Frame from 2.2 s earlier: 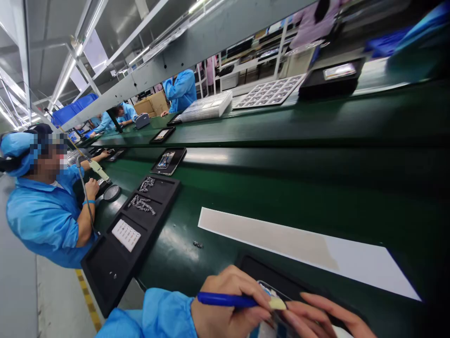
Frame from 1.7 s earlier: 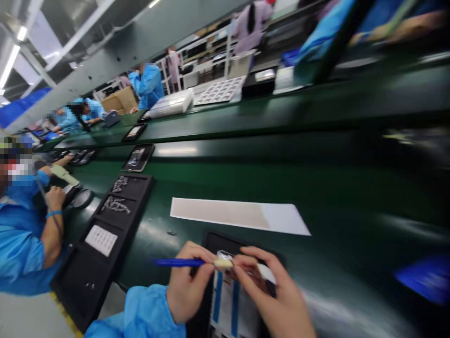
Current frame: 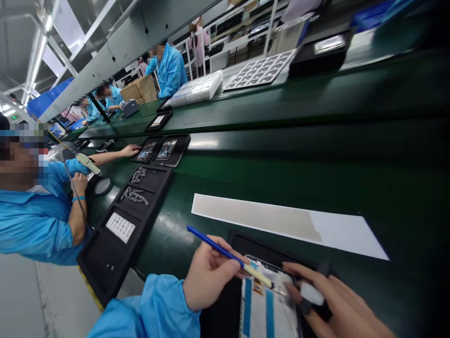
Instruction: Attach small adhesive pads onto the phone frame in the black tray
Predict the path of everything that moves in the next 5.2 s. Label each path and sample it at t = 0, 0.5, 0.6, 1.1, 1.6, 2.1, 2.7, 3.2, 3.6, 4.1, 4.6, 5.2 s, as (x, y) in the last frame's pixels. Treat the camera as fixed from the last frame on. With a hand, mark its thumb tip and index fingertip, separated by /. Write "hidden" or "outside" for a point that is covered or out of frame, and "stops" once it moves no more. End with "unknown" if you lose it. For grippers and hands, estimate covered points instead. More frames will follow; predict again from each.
blue pen tool with cream tip: (229, 255) (222, 248) (225, 246) (242, 253) (253, 253) (261, 260) (278, 266) (280, 279) (252, 244) (271, 300) (278, 280) (312, 259)
black tweezers with white wrap: (313, 293) (317, 291) (319, 293) (321, 293) (323, 295) (323, 297) (324, 297) (322, 296) (321, 297) (326, 297) outside (418, 252)
left hand: (241, 261)/(226, 250) (242, 256)/(233, 252) (243, 252)/(237, 250) (259, 265)/(252, 253) (272, 267)/(265, 254) (281, 272)/(276, 263) (298, 277)/(294, 267) (295, 284)/(299, 280) (270, 254)/(265, 244) (252, 273)/(274, 271) (259, 260)/(281, 257) (290, 236)/(327, 249)
right hand: (291, 286)/(283, 271) (298, 285)/(286, 270) (305, 286)/(289, 268) (323, 305)/(295, 270) (336, 312)/(299, 272) (331, 308)/(299, 272) (333, 309)/(299, 273) (330, 308)/(297, 272) (329, 309)/(296, 272) (336, 311)/(297, 272) outside/(417, 255) (373, 234)/(383, 248)

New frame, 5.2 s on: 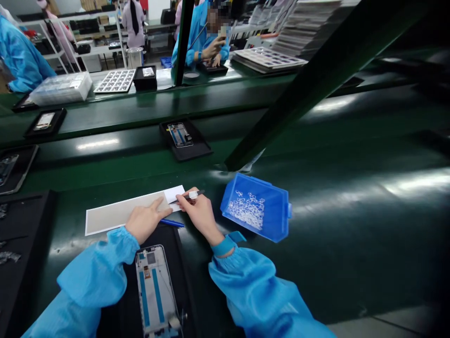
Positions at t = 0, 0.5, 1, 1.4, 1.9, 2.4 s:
blue pen tool with cream tip: (167, 222) (170, 223) (150, 226) (142, 240) (146, 239) (147, 240)
black tweezers with white wrap: (189, 195) (190, 199) (188, 224) (186, 249) (182, 242) (181, 241)
left hand: (154, 214)/(171, 210) (160, 216)/(173, 211) (142, 229)/(149, 217) (147, 240)/(148, 244) stops

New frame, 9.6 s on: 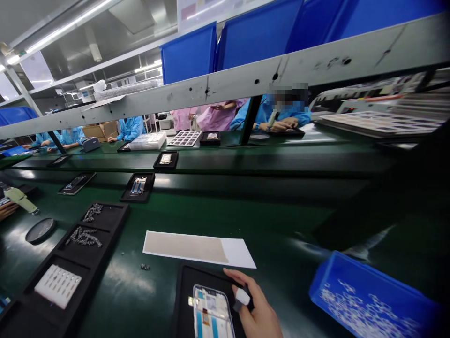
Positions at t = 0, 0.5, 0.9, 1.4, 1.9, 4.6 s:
blue pen tool with cream tip: hidden hidden (135, 267) (140, 271) (145, 271) (194, 300)
black tweezers with white wrap: (241, 297) (231, 268) (234, 271) (234, 273) (209, 277) hidden
right hand: (241, 301)/(226, 273) (231, 274)/(218, 255) (233, 275)/(221, 256) (234, 277)/(222, 257) (201, 274)/(194, 262) unknown

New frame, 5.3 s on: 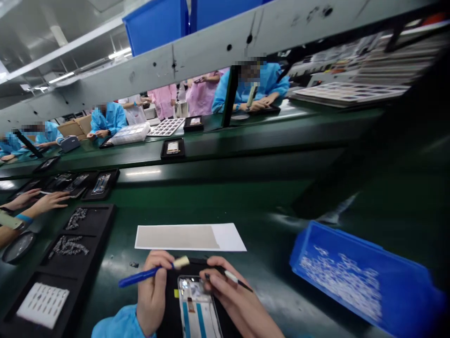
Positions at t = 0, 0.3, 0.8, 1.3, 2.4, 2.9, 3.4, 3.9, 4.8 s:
blue pen tool with cream tip: (153, 272) (162, 277) (167, 281) (168, 278) (167, 273) (171, 268) (162, 263) (159, 261) (171, 269)
black tweezers with white wrap: (228, 275) (229, 271) (223, 269) (230, 279) (230, 285) (239, 281) (365, 265) (348, 260) (220, 288)
left hand: (159, 266)/(170, 272) (177, 270)/(174, 272) (185, 276)/(182, 277) (180, 276)/(178, 277) (181, 273)/(176, 273) (181, 269)/(174, 265) (177, 267)/(167, 260) (177, 265)/(167, 258) (185, 275)/(182, 269)
right hand: (209, 271)/(207, 263) (214, 267)/(210, 259) (208, 272)/(207, 263) (205, 272)/(210, 263) (203, 277)/(213, 269) (214, 270)/(224, 264) (335, 249)/(343, 244) (332, 258)/(330, 243) (227, 293)/(207, 274)

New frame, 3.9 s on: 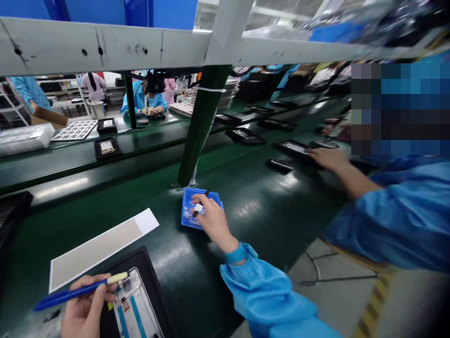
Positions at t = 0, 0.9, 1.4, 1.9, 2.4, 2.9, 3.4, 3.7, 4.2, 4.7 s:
blue pen tool with cream tip: (82, 291) (97, 290) (109, 281) (112, 281) (122, 278) (78, 290) (131, 307) (132, 308) (142, 252) (144, 251)
black tweezers with white wrap: (199, 207) (146, 272) (147, 275) (147, 275) (147, 275) (147, 277) (169, 252) (174, 235) (159, 219) (158, 221)
left hand: (102, 282)/(93, 281) (113, 284)/(110, 281) (120, 280)/(120, 275) (124, 278)/(122, 273) (130, 275)/(128, 272) (101, 279)/(102, 281) (115, 303)/(127, 281) (111, 303)/(127, 279) (143, 252)/(141, 239) (145, 253)/(142, 241)
right hand: (195, 209)/(192, 201) (152, 272)/(134, 268) (150, 277)/(134, 268) (147, 276)/(133, 268) (148, 277)/(134, 268) (145, 276)/(133, 272) (158, 247)/(150, 237) (163, 230)/(160, 230) (147, 220)/(153, 223) (147, 222)/(153, 224)

